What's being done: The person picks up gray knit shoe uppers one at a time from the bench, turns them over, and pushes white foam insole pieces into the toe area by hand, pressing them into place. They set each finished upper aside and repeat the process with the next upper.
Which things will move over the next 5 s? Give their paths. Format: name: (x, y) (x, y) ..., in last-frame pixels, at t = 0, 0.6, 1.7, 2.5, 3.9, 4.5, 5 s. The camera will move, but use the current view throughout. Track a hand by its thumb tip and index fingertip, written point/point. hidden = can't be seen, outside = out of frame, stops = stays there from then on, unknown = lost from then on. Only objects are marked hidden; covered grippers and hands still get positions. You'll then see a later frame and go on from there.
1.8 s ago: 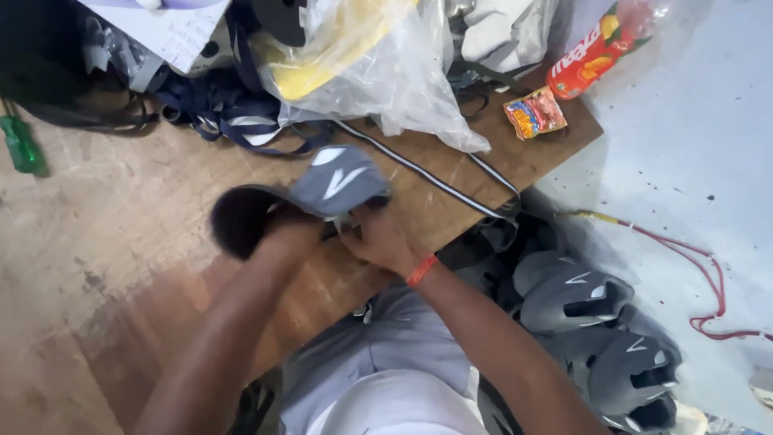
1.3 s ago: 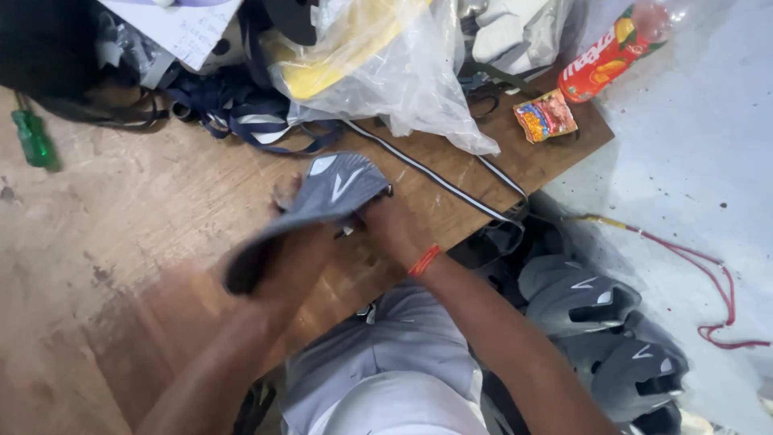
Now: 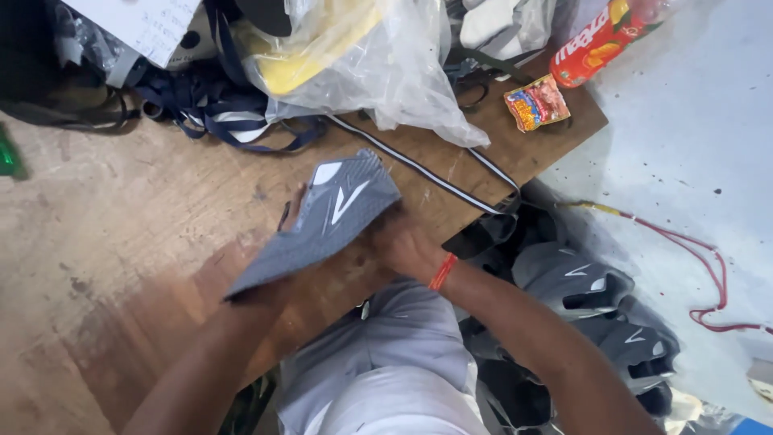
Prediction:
gray knit shoe upper: (320, 220) (315, 224) (339, 217) (377, 204) (389, 186) (386, 188) (392, 206)
left hand: (326, 204)/(317, 176) (318, 238)/(321, 210) (348, 243)/(346, 217) (359, 241)/(352, 212) (361, 219)/(359, 206) (354, 229)/(359, 207) (370, 266)/(364, 223)
right hand: (366, 245)/(370, 218) (358, 266)/(347, 232) (361, 336)/(360, 340) (382, 225)/(365, 204) (375, 203)/(367, 181) (381, 200)/(372, 182) (392, 212)/(384, 192)

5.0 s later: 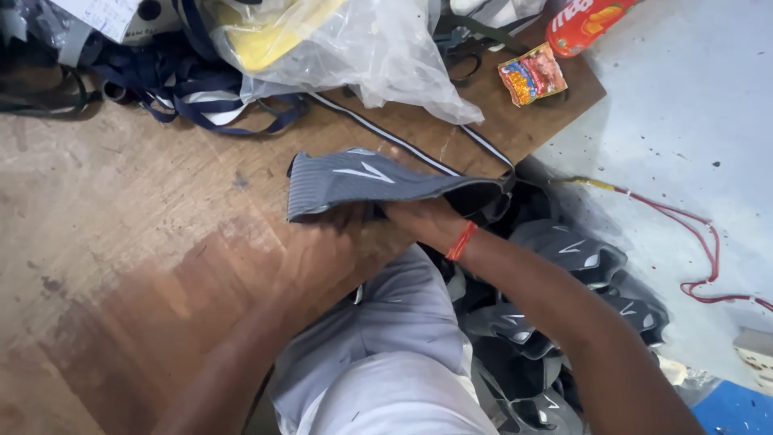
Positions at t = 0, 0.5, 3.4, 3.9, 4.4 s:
left hand: (360, 246)/(352, 202) (377, 253)/(359, 221) unknown
right hand: (381, 190)/(372, 170) (372, 240)/(353, 198) unknown

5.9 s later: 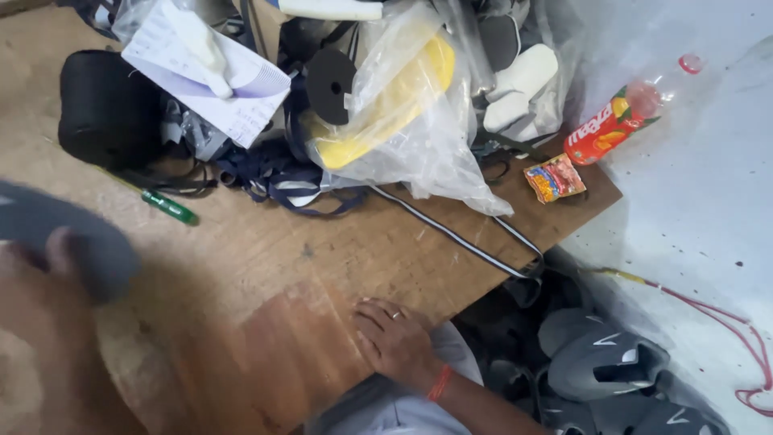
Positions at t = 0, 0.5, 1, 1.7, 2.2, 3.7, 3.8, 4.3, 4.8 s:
gray knit shoe upper: hidden (397, 341) (392, 356) (364, 266) (363, 238) (378, 217) (378, 212) (383, 236) (387, 269)
right hand: (361, 334)/(354, 314) (426, 305)/(413, 273) (428, 305)/(410, 275) (414, 303)/(414, 294) (396, 271)/(395, 266) (370, 238)/(384, 229) (370, 240)/(384, 231) (382, 260)/(381, 267) (391, 264)/(386, 236)

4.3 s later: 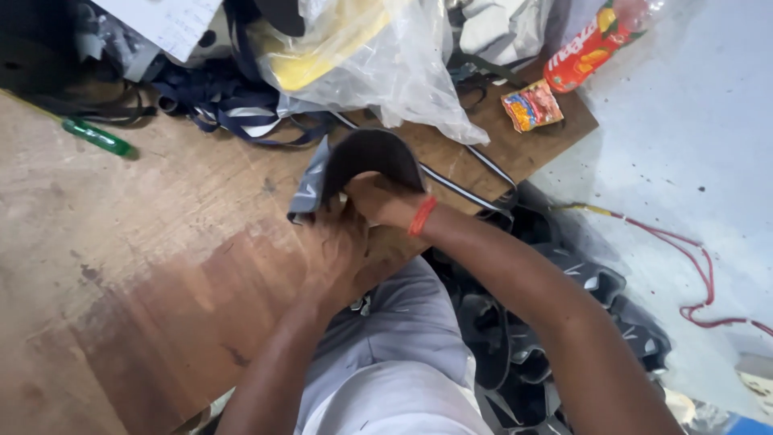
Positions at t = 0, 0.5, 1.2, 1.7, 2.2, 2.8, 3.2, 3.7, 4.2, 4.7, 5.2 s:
gray knit shoe upper: (353, 169) (357, 204) (369, 193) (344, 187) (334, 183) (355, 202) (364, 204) (374, 186) (323, 190) (310, 214) (315, 205)
left hand: (361, 221)/(350, 201) (356, 229)/(350, 203) (337, 199)/(335, 192) (320, 221)/(327, 211) (331, 228)/(335, 187) (348, 228)/(349, 201) (363, 267)/(362, 236) (375, 244)/(374, 221) (335, 215)/(336, 192) (318, 219)/(322, 189) (329, 225)/(330, 196)
right hand: (352, 198)/(352, 206) (362, 200)/(356, 169) (359, 240)/(347, 206) (365, 220)/(356, 208) (359, 218)/(351, 197) (382, 222)/(358, 193) (390, 220)/(369, 202) (395, 208)/(384, 191) (351, 231)/(347, 201) (358, 217)/(353, 208) (377, 219)/(361, 198)

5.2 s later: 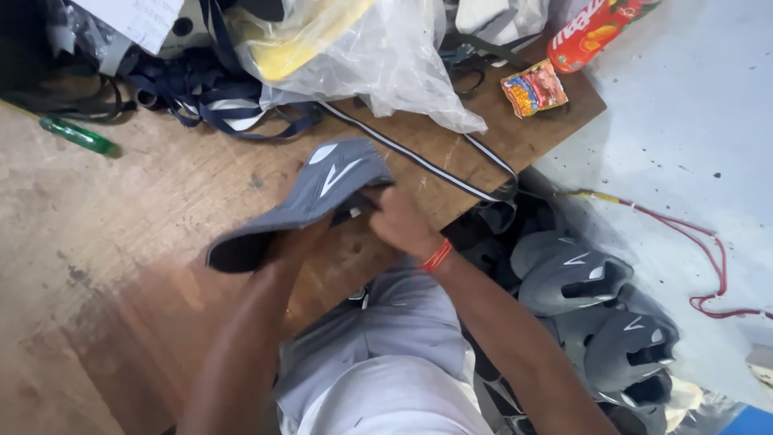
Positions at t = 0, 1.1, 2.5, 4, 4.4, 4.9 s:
gray knit shoe upper: (308, 199) (323, 207) (324, 201) (365, 181) (365, 180) (367, 190)
left hand: (324, 220)/(325, 190) (321, 295)/(312, 262) (341, 233)/(335, 203) (327, 220)/(333, 194) (361, 240)/(340, 183) (367, 260)/(356, 226)
right hand: (372, 213)/(355, 191) (365, 243)/(360, 211) (341, 266)/(343, 263) (353, 183)/(342, 168) (367, 188)/(349, 163) (369, 198)/(358, 179)

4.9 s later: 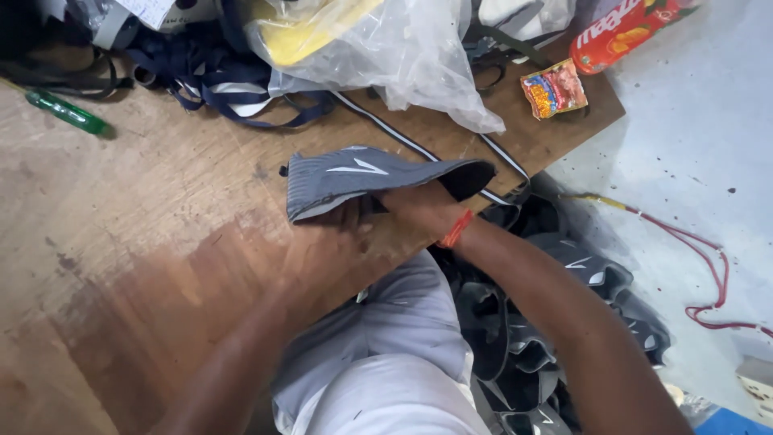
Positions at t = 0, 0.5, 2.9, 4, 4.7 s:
gray knit shoe upper: hidden hidden hidden (331, 269) (304, 240)
right hand: (376, 187)/(365, 167) (378, 244)/(359, 238) (346, 226)/(344, 198) (480, 243)/(401, 266) (391, 278)/(376, 237)

